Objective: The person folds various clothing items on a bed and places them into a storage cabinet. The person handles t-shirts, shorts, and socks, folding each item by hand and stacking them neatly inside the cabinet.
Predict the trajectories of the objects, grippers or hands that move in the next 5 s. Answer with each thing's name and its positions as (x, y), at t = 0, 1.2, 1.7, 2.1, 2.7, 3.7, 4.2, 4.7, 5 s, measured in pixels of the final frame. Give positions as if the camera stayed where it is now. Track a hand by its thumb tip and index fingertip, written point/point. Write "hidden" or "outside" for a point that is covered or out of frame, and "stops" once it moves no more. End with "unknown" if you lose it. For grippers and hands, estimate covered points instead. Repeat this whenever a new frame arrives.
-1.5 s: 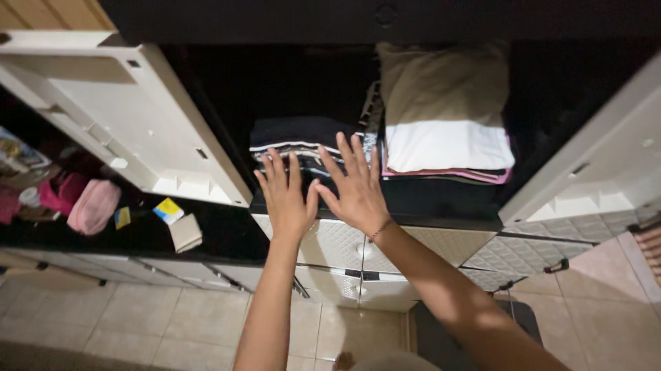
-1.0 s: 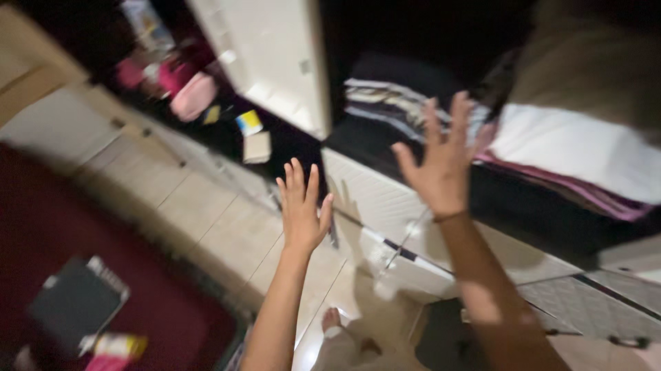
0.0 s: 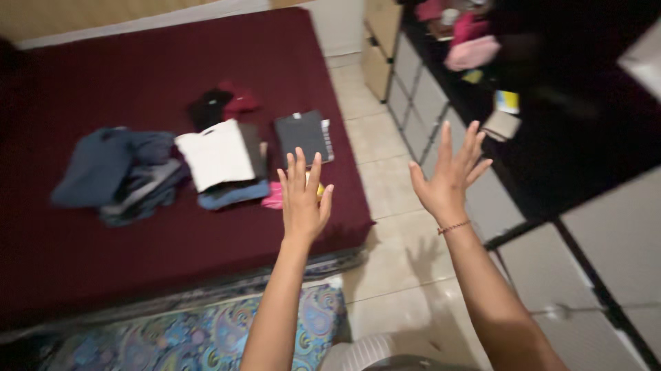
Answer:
folded white top: (215, 155) (215, 155) (222, 164) (226, 168) (227, 169) (394, 159) (613, 223) outside outside
left hand: (331, 186)/(318, 155) (229, 199)/(217, 193) (224, 208)/(223, 212) (229, 211)/(227, 204) (228, 204)/(220, 173) (356, 187)/(363, 136) (554, 227)/(570, 179) outside outside
right hand: (411, 167)/(448, 123) (269, 188)/(272, 178) (275, 195)/(282, 194) (275, 187)/(268, 183) (280, 181)/(263, 164) (429, 197)/(425, 157) (617, 283)/(631, 238) outside outside

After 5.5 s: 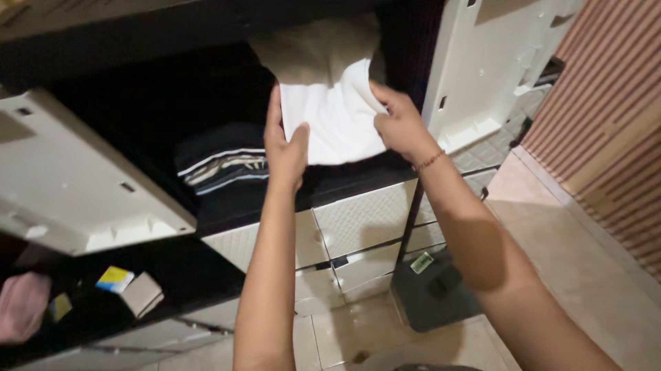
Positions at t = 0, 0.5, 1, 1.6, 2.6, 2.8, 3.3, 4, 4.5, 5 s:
folded white top: (322, 98) (336, 89) stops
left hand: (305, 127)/(280, 85) (313, 109)/(294, 87) (319, 132)/(308, 109) (337, 141)/(306, 109) (359, 157)/(336, 121) (355, 157)/(332, 125) (317, 249)/(286, 231) outside outside outside
right hand: (377, 120)/(359, 82) (391, 95)/(392, 86) (345, 145)/(340, 111) (339, 139)/(335, 104) (340, 158)/(343, 122) (340, 158)/(342, 123) (322, 166)/(327, 125) (252, 289)/(243, 253) outside outside

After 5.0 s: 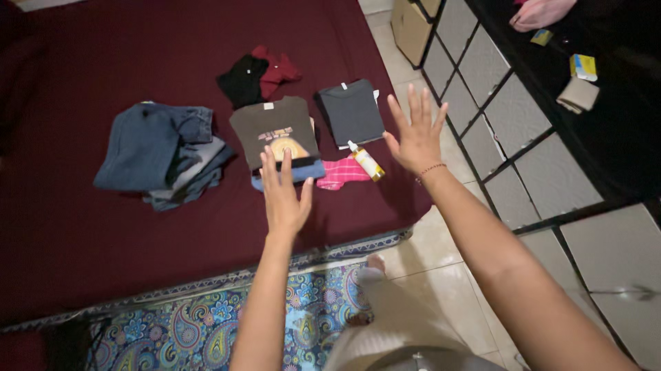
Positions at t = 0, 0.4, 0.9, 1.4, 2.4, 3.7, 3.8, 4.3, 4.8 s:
folded slate-grey top: (351, 113) (351, 113) (351, 113) (341, 108) (340, 114) (473, 136) (501, 152) outside outside
left hand: (310, 179)/(285, 149) (332, 133)/(317, 109) (334, 144)/(325, 146) (332, 153)/(326, 157) (326, 152)/(329, 154) (445, 117)/(465, 78) (473, 128)/(503, 94) (657, 220)/outside outside
right hand: (386, 136)/(391, 96) (379, 124)/(382, 92) (368, 134)/(372, 126) (370, 135)/(375, 133) (363, 132)/(360, 134) (520, 137)/(506, 125) (540, 159)/(539, 137) outside outside

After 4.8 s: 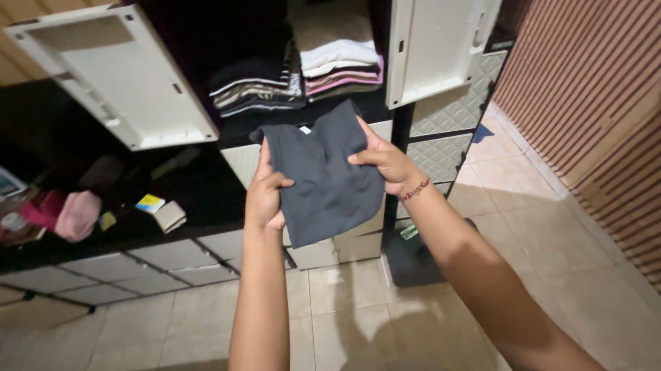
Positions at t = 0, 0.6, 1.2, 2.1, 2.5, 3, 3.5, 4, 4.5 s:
folded slate-grey top: (323, 175) (330, 60) (336, 33) (343, 29) (344, 34) (345, 27) stops
left hand: (289, 183)/(274, 128) (285, 35)/(300, 15) (290, 1)/outside (322, 50)/(308, 30) (322, 54)/(314, 48) (318, 67)/(306, 51) (324, 70)/(311, 46) (326, 66)/(309, 41) (327, 54)/(327, 37)
right hand: (351, 162)/(343, 112) (358, 55)/(362, 8) (364, 12)/(362, 12) (376, 31)/(380, 20) (370, 50)/(374, 28) (341, 54)/(336, 43) (335, 53)/(333, 43) (366, 52)/(359, 26) (372, 46)/(367, 28)

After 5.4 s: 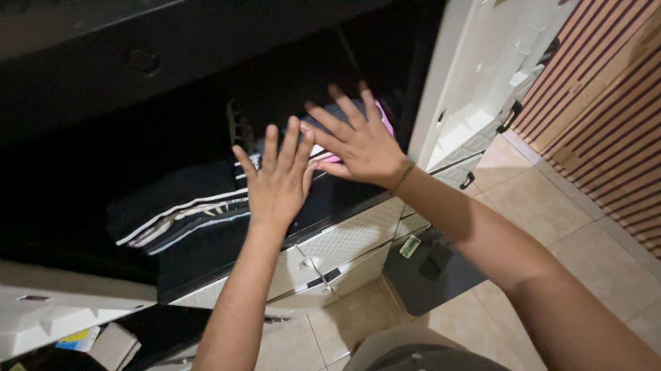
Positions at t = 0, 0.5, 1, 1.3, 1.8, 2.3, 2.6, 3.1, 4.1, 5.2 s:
left hand: (315, 165)/(310, 132) (309, 165)/(308, 137) (309, 175)/(308, 147) (286, 229)/(274, 202) outside outside outside outside outside outside
right hand: (319, 169)/(303, 127) (318, 178)/(308, 131) (318, 178)/(312, 134) (310, 187)/(308, 135) outside outside outside outside outside outside

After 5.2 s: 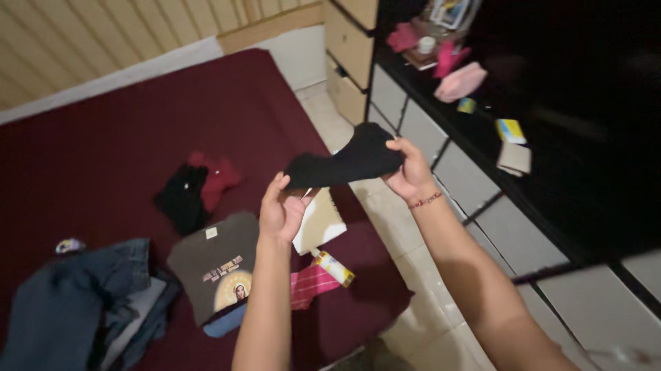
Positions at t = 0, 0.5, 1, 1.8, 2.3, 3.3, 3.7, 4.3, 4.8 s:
folded black top: (346, 163) (505, 193) outside outside outside outside outside outside outside
left hand: (285, 179)/(290, 171) (417, 173)/(439, 166) outside outside outside outside outside outside outside
right hand: (391, 143)/(371, 132) (593, 197)/(576, 181) outside outside outside outside outside outside outside

